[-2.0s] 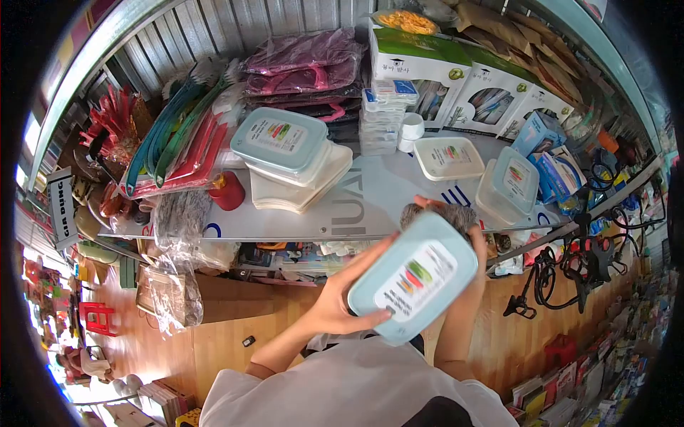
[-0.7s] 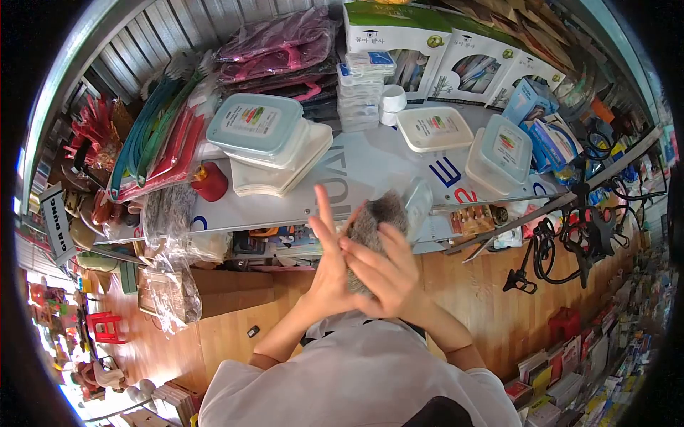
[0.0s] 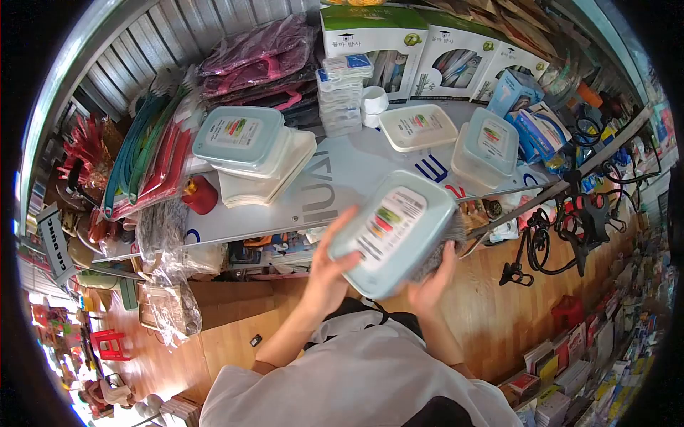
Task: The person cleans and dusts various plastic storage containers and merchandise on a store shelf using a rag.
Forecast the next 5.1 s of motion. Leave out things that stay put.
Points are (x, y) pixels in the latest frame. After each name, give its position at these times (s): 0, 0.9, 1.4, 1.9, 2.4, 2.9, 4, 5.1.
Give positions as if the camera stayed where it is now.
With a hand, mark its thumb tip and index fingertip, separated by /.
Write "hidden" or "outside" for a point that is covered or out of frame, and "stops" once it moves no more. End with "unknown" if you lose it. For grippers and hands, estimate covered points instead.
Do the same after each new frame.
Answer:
plastic container with light blue lid: (392, 232) (338, 212) (356, 217) (387, 237) (223, 104) (242, 109) (230, 113) (230, 113)
plastic container with white lid: (418, 127) (418, 127) (418, 127) (418, 127) (418, 127) (418, 127) (397, 172) (371, 192)
gray rag: (444, 246) (356, 252) (380, 179) (415, 193) (393, 272) (411, 267) (419, 284) (407, 151)
left hand: (365, 261)/(353, 207) (296, 239)/(344, 220) (319, 231)/(358, 215) (363, 255)/(384, 235) (231, 142)/(168, 82) (250, 144)/(235, 79) (370, 208)/(375, 197) (372, 228)/(326, 154)
right hand: (421, 262)/(446, 240) (342, 294)/(325, 253) (378, 211)/(368, 172) (418, 219)/(413, 179) (407, 280)/(398, 253) (422, 278)/(416, 252) (432, 297)/(424, 270) (375, 172)/(384, 142)

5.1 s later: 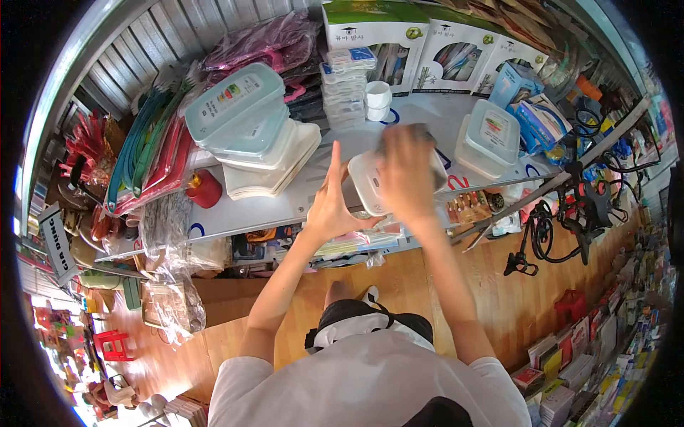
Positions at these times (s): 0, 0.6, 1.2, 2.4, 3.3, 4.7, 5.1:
plastic container with white lid: (376, 181) (409, 174) (426, 189) (366, 155) (379, 183) (398, 189) (390, 219)
gray rag: (411, 141) (369, 165) (396, 155) (413, 186) (431, 160) (460, 192) (435, 189)
left hand: (378, 217)/(332, 144) (365, 215)/(325, 149) (369, 227)/(333, 168) (362, 203)/(302, 146) (313, 208)/(292, 168) (402, 225)/(340, 160) (392, 243)/(380, 170)
right hand: (380, 162)/(388, 132) (353, 203)/(352, 166) (367, 168)/(375, 164) (421, 189)/(422, 168) (420, 179)/(419, 163) (433, 208)/(442, 193) (418, 219)/(432, 178)

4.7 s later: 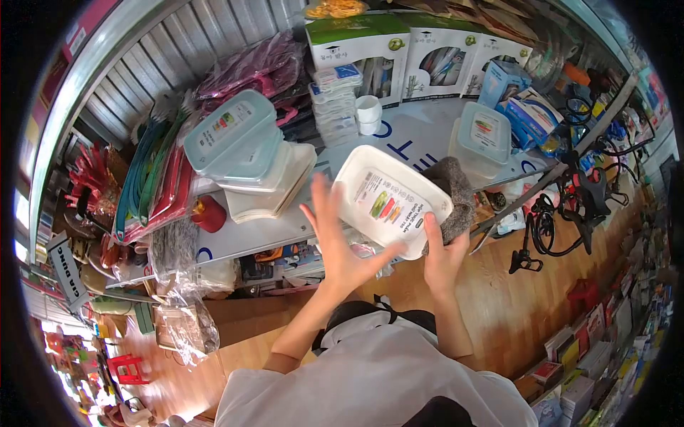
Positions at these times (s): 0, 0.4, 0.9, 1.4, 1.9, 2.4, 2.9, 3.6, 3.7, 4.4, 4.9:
plastic container with white lid: (391, 202) (386, 231) (328, 208) (385, 246) (371, 259) (297, 215) (211, 106) (206, 114) stops
plastic container with light blue lid: (484, 132) (484, 132) (484, 132) (484, 132) (484, 132) (484, 132) (484, 132) (484, 132) (484, 132) (418, 159) (379, 180)
gray rag: (453, 197) (427, 198) (425, 233) (409, 209) (386, 229) (369, 270) (381, 282) (413, 269) (417, 277) (485, 255) (439, 243)
left hand: (398, 236)/(333, 180) (392, 254)/(372, 185) (292, 217)/(322, 192) (365, 251)/(391, 227) (359, 257)/(386, 243) (268, 241)/(288, 200) (230, 132)/(201, 83) (451, 175)/(452, 131) (474, 171)/(477, 130) (403, 208)/(408, 167) (398, 221)/(315, 177)
right hand: (427, 216)/(436, 200) (413, 229)/(424, 187) (455, 242)/(440, 222) (390, 240)/(392, 186) (375, 257)/(371, 200) (369, 283)/(370, 241) (390, 287)/(377, 255) (424, 277)/(407, 252) (428, 284)/(412, 258) (492, 261)/(493, 237) (449, 248)/(444, 222)

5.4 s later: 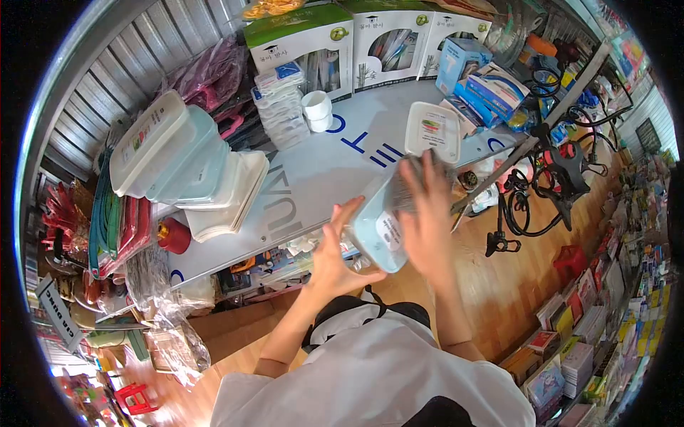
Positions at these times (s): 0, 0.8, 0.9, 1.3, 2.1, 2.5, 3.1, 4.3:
plastic container with light blue lid: (385, 226) (374, 211) (380, 224) (373, 217) (372, 250) (330, 258) (318, 271) (331, 275)
gray rag: (415, 184) (377, 204) (402, 182) (386, 199) (379, 192) (366, 222) (330, 219) (351, 224)
left hand: (387, 269)/(315, 215) (377, 262)/(294, 219) (386, 275)/(305, 222) (378, 269)/(298, 214) (366, 306)/(311, 227) (301, 285)/(268, 229) (255, 255)/(272, 227) (269, 244)/(291, 220)
right hand: (407, 214)/(408, 165) (369, 239)/(364, 188) (389, 207)/(394, 160) (380, 235)/(374, 187) (380, 192)/(381, 191) (367, 213)/(360, 219) (350, 219)/(321, 199) (366, 228)/(342, 221)

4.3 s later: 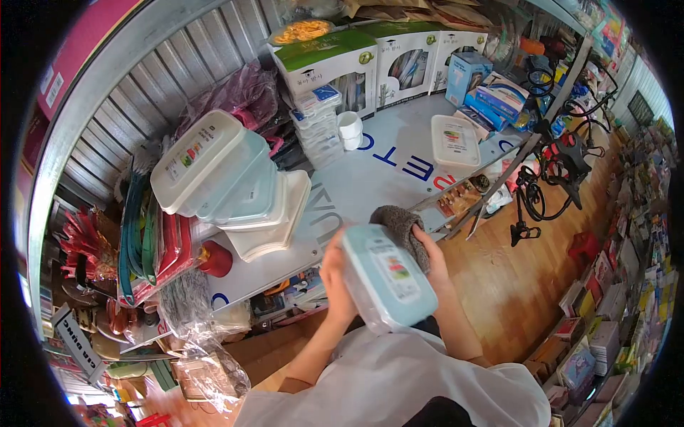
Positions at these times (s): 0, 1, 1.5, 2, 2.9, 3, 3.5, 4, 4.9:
plastic container with light blue lid: (389, 275) (387, 239) (390, 235) (389, 228) (371, 240) (366, 240) (415, 255) (361, 260) (358, 254)
gray rag: (401, 227) (448, 227) (442, 194) (431, 219) (437, 235) (434, 241) (420, 243) (404, 245) (385, 229)
left hand: (333, 251)/(346, 229) (391, 284)/(312, 234) (411, 290)/(338, 252) (422, 293)/(371, 281) (326, 250)/(323, 228) (321, 254)/(317, 234) (380, 269)/(356, 246) (336, 290)/(344, 259) (356, 271)/(373, 257)
right hand: (416, 229)/(391, 226) (451, 243)/(443, 223) (447, 212)/(438, 197) (418, 239)/(421, 220) (433, 258)/(428, 250) (431, 263)/(426, 261) (470, 276)/(443, 247) (408, 290)/(406, 249) (394, 274)/(375, 236)

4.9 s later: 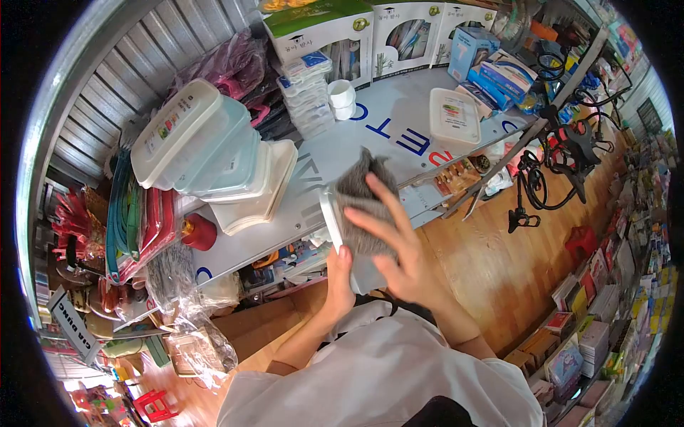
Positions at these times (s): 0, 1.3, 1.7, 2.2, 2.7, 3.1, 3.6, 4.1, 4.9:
plastic container with light blue lid: (342, 230) (369, 131) (403, 92) (396, 97) stops
plastic container with white lid: (454, 116) (454, 116) (454, 116) (454, 116) (454, 129) (372, 173) (360, 163) stops
gray rag: (367, 205) (390, 255) (415, 259) (429, 260) (429, 259) (456, 238) (429, 239) (418, 242) (418, 242)
left hand: (338, 248)/(358, 234) (383, 157)/(348, 116) (429, 110)/(392, 82) (477, 137)/(443, 82) (462, 167)/(443, 92) (365, 222)/(342, 139) (355, 218)/(311, 159) (395, 235)/(385, 211) (394, 240)/(385, 226)
right hand: (374, 255)/(354, 212) (408, 254)/(398, 239) (427, 262)/(420, 246) (441, 261)/(435, 247) (441, 263)/(435, 249) (469, 226)/(457, 225) (445, 233)/(434, 227) (432, 253)/(426, 238) (479, 237)/(447, 221)

